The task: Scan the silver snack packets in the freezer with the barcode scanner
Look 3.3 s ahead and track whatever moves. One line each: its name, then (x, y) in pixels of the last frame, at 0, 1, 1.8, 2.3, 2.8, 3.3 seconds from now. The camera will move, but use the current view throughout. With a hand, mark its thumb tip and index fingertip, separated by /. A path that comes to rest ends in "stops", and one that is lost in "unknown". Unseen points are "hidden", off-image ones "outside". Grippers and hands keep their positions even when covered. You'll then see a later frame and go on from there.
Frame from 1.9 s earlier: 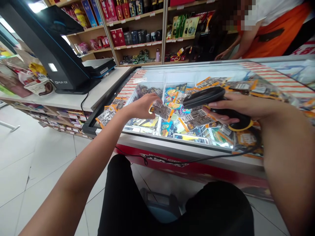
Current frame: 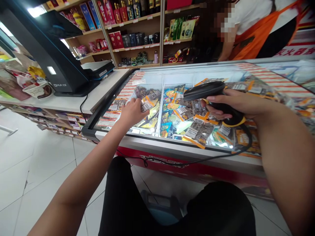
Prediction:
silver snack packet with orange edges: (145, 103) (155, 91) (167, 104) hidden hidden hidden
silver snack packet with orange edges: hidden (137, 109) (137, 109) (138, 110) (152, 101) (156, 99)
left hand: (146, 112)/(141, 105) (160, 93)/(158, 91) (163, 107)/(164, 102) (165, 107)/(165, 101) (149, 93)/(148, 92) (153, 92)/(148, 95)
right hand: (202, 100)/(208, 104) (201, 101)/(208, 105) (204, 94)/(212, 103) (205, 94)/(213, 101) (202, 98)/(209, 105) (201, 102)/(207, 107)

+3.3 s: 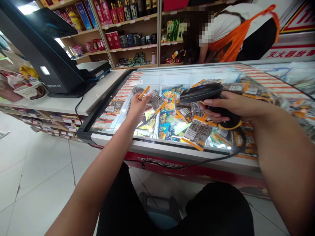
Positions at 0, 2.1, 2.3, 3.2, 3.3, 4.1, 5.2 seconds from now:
black barcode scanner: (213, 101) (213, 101) (213, 104) (206, 104) (180, 103) (168, 122) (116, 106)
silver snack packet with orange edges: (115, 106) (151, 106) (146, 106) (149, 113) (148, 113) hidden hidden
left hand: (150, 93)/(146, 96) (152, 108)/(151, 100) (146, 102)/(146, 101) (149, 110)/(150, 110) (145, 110)/(147, 106) (142, 114)/(126, 89) (119, 108)/(123, 116)
right hand: (199, 103)/(205, 109) (200, 102)/(204, 108) (200, 106)/(203, 110) (190, 103)/(195, 100) (172, 117)/(177, 106) (194, 116)/(204, 87) (138, 124)/(136, 115)

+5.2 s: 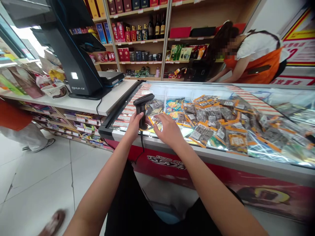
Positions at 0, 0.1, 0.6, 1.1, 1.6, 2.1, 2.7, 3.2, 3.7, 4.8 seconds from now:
black barcode scanner: (141, 108) (139, 111) (144, 115) (145, 117) (142, 116) (144, 117) (147, 119) (146, 118) (119, 109) (145, 114)
silver snack packet with orange edges: (157, 123) (155, 121) (185, 123) (193, 124) (174, 126) (177, 123) (174, 115) (173, 115) (153, 121) (131, 104)
left hand: (144, 110)/(143, 117) (139, 108)/(141, 119) (143, 114)/(145, 122) (144, 119)/(148, 119) (142, 118)/(146, 119) (143, 119)/(147, 119) (145, 120)/(150, 122) (143, 120)/(148, 121) (118, 107)/(123, 116) (145, 117)/(144, 118)
right hand: (155, 124)/(153, 117) (152, 126)/(152, 117) (179, 130)/(177, 127) (185, 122)/(180, 118) (169, 127)/(170, 121) (172, 119)/(169, 117) (181, 100)/(167, 105) (182, 101)/(166, 105) (158, 122)/(161, 123) (184, 104)/(188, 108)

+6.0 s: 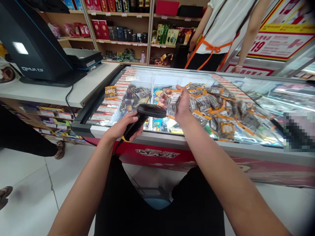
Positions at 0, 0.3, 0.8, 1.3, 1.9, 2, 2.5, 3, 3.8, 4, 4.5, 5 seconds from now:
black barcode scanner: (142, 116) (140, 115) (138, 115) (121, 104) (123, 104) (124, 104) (126, 105) (129, 106) (131, 109) (123, 105) (123, 104) (129, 106)
silver snack packet with orange edges: (174, 104) (173, 103) (173, 102) (141, 101) (135, 104) hidden hidden hidden hidden hidden hidden hidden
silver snack packet with orange edges: hidden hidden hidden hidden hidden (179, 100) (180, 100) (181, 89) (159, 96) (142, 102) (135, 102) hidden
left hand: (140, 117)/(139, 123) (139, 115)/(139, 123) (135, 114)/(141, 124) (118, 103)/(127, 108) (120, 103)/(128, 109) (121, 103)/(130, 109) (124, 105)/(129, 111) (126, 108)/(134, 111) (127, 110)/(135, 113) (119, 107)/(129, 109) (120, 106)/(129, 110) (124, 108)/(133, 111)
right hand: (178, 76)/(166, 95) (178, 77)/(167, 95) (178, 77)/(166, 93) (149, 84)/(143, 87) (133, 111)/(129, 105) (144, 107)/(142, 100) (173, 101)/(176, 101) (178, 74)/(173, 86) (161, 83)/(152, 93) (145, 91)/(148, 96) (134, 115)/(131, 111) (173, 118)/(174, 110)

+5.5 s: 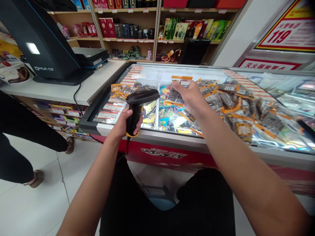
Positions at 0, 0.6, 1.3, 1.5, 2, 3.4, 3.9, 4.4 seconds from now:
black barcode scanner: (137, 107) (145, 112) (135, 104) (132, 102) (135, 104) (144, 112) (135, 103) (136, 105)
silver snack packet with orange edges: (178, 91) (171, 92) (154, 99) (151, 101) hidden hidden hidden hidden
silver snack packet with orange edges: hidden hidden hidden hidden (195, 100) (173, 93) (151, 102) hidden
left hand: (133, 109)/(142, 109) (146, 112)/(146, 117) (133, 102)/(141, 107) (130, 99)/(138, 105) (134, 103)/(138, 109) (143, 112)/(143, 116) (133, 105)/(138, 108) (134, 106)/(139, 108)
right hand: (170, 79)/(176, 81) (167, 83)/(165, 83) unknown

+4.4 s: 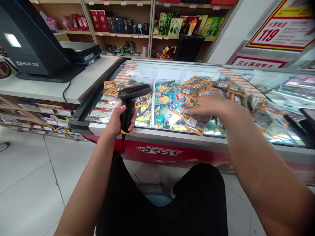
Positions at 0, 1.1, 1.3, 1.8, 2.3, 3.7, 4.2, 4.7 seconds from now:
black barcode scanner: (130, 103) (131, 103) (127, 101) (128, 101) (129, 102) (145, 99) (136, 94) (143, 98)
silver snack packet with orange edges: (185, 108) (165, 95) (156, 96) (141, 99) hidden hidden hidden hidden
silver snack packet with orange edges: hidden hidden hidden hidden hidden (173, 92) (163, 93) hidden
left hand: (127, 103)/(133, 106) (127, 104)/(134, 106) (125, 102)/(132, 104) (126, 102)/(132, 106) (127, 103)/(133, 106) (147, 100)/(145, 104) (138, 95)/(138, 101) (144, 99)/(143, 104)
right hand: (182, 111)/(191, 107) (161, 99)/(166, 83) (156, 100)/(163, 84) (145, 97)/(145, 91) (179, 95)/(177, 95) (171, 98)/(177, 95) (162, 96)/(165, 97) (180, 94)/(186, 86)

